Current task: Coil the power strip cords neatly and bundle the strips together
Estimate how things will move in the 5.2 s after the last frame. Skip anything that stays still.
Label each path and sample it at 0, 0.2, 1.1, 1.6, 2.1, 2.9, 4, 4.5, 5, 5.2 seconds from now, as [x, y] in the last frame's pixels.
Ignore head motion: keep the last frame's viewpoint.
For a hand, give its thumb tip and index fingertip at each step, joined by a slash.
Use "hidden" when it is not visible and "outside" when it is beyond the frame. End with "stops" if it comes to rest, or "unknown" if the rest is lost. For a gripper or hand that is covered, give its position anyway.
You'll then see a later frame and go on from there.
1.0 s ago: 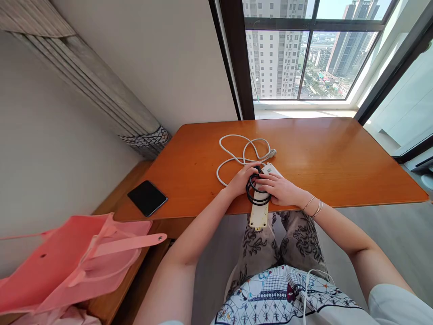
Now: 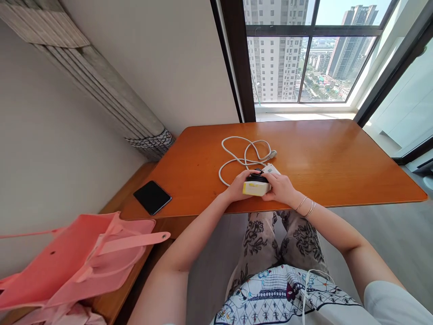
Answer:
cream power strip with black cord: [256, 186] [266, 157] [259, 142] [265, 144] [279, 159] [292, 161] [292, 169] [295, 171] [298, 173] [294, 172]
left hand: [259, 190]/[259, 174] [263, 174]/[258, 165] [261, 150]/[263, 151] [267, 158]/[266, 153] [279, 172]/[275, 164] [273, 179]/[273, 161] [261, 158]/[263, 169] [259, 154]/[264, 170] [267, 155]/[267, 168] [270, 157]/[267, 168]
right hand: [259, 194]/[258, 178] [263, 157]/[263, 159] [262, 185]/[265, 177] [259, 182]/[262, 182] [277, 169]/[283, 154] [293, 157]/[287, 158] [293, 172]/[295, 165] [298, 166]/[294, 164] [301, 169]/[296, 165] [295, 163]/[292, 166]

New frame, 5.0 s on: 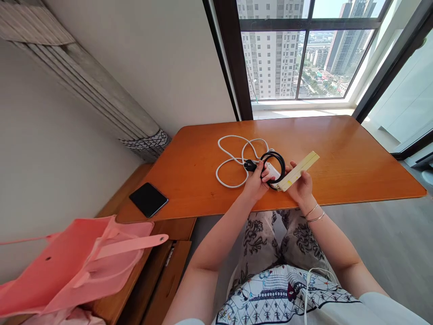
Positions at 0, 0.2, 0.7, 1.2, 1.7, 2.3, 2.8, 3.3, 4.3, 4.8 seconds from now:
cream power strip with black cord: [296, 172] [292, 171] [283, 167] [289, 166] [283, 167] [286, 168] [287, 167] [288, 168] [294, 167] [296, 166]
left hand: [263, 154]/[265, 167] [267, 156]/[264, 168] [274, 163]/[268, 173] [265, 166]/[261, 165] [266, 165]/[271, 161] [271, 178]/[271, 165] [270, 174]/[264, 164] [272, 170]/[270, 162] [283, 173]/[278, 165] [268, 166]/[265, 160]
right hand: [299, 168]/[294, 164] [293, 162]/[290, 164] [279, 169]/[286, 160] [285, 166]/[291, 162] [279, 171]/[284, 160] [281, 168]/[287, 162] [281, 167]/[287, 162] [282, 166]/[288, 163] [287, 164]/[296, 162] [288, 165]/[298, 164]

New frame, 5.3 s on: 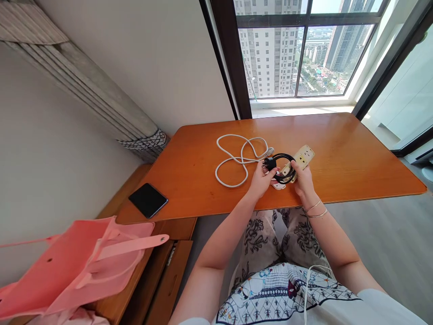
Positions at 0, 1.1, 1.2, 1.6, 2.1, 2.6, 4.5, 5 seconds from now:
cream power strip with black cord: [298, 162] hidden hidden [334, 134] stops
white power strip with white cord: [277, 183] [277, 183] [277, 183] [277, 183] [277, 183] [277, 183] [367, 159] [345, 154]
left hand: [278, 166]/[271, 163] [260, 168]/[259, 164] [261, 168]/[260, 164] [262, 171]/[262, 168] [262, 172]/[262, 168] [261, 172]/[262, 168] [166, 158]/[180, 167] [125, 160]/[140, 156]

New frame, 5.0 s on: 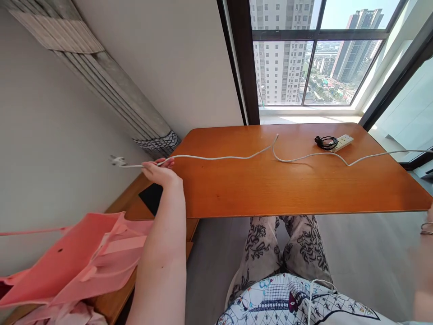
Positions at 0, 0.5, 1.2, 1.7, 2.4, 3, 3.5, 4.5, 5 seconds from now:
white power strip with white cord: [352, 163] [394, 159] [307, 154] [312, 150] [404, 102] [342, 130] [343, 133] [303, 178] [304, 154]
left hand: [141, 159]/[154, 156] [157, 130]/[172, 134] [219, 146]/[227, 152] [213, 149]/[221, 147] [248, 147]/[250, 147] [249, 173]/[266, 162] [282, 160]/[284, 168] [288, 194]/[292, 170] [288, 156]/[293, 179]

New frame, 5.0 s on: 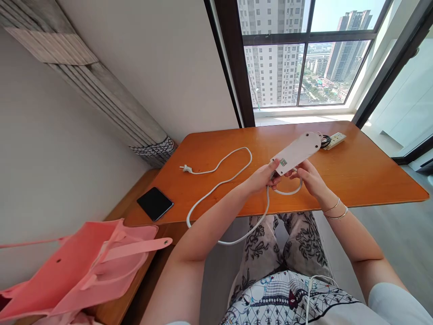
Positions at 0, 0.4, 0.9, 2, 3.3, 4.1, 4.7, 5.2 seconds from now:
white power strip with white cord: [296, 153] [291, 159] [307, 152] [299, 162] [244, 132] [276, 157] [272, 143] [261, 140]
left hand: [281, 155]/[287, 177] [284, 161]/[286, 189] [285, 185]/[280, 184] [285, 173]/[282, 177] [248, 137]/[254, 135] [270, 156]/[274, 167] [260, 153]/[263, 156] [247, 145]/[252, 151]
right hand: [297, 168]/[289, 162] [298, 153]/[287, 164] [305, 150]/[301, 159] [295, 162]/[292, 167] [299, 165]/[298, 163] [280, 152]/[278, 150] [282, 179]/[269, 178] [259, 208]/[261, 222]

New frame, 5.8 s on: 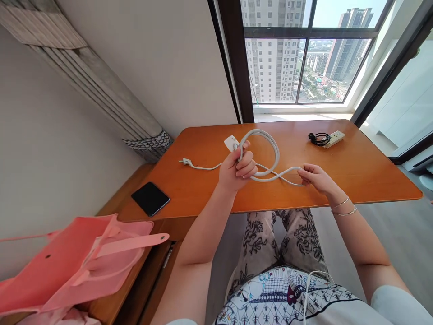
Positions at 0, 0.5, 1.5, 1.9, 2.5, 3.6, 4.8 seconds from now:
white power strip with white cord: [233, 145] [255, 151] [260, 156] [249, 146] [213, 130] [267, 159] [245, 150]
left hand: [240, 141]/[244, 150] [275, 168]/[272, 171] [269, 161]/[262, 168] [256, 138]/[258, 153] [211, 121]/[222, 137] [280, 174]/[276, 178] [241, 142]/[246, 152]
right hand: [295, 171]/[303, 177] [298, 156]/[295, 147] [286, 150]/[282, 159] [289, 160]/[274, 168] [281, 174]/[281, 178] [279, 155]/[272, 148] [272, 201]/[274, 203]

